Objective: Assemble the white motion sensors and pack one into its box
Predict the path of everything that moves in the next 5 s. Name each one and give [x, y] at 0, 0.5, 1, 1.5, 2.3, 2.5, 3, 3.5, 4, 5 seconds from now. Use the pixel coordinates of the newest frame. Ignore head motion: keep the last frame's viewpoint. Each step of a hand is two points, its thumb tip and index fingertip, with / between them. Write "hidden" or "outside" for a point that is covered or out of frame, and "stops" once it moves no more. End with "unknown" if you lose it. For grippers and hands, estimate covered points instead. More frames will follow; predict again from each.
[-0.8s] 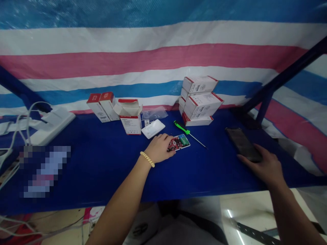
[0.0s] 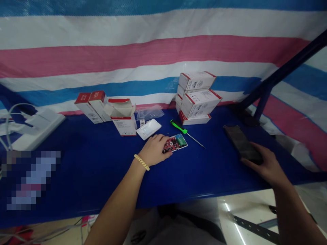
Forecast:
black smartphone: [242, 144] [239, 139] [239, 138] [242, 139] [244, 137] stops
right hand: [241, 156]/[247, 143] [236, 151]/[243, 141] [235, 147]/[250, 137] [236, 148]/[268, 134] [235, 148]/[259, 132] [236, 149]/[259, 134] stops

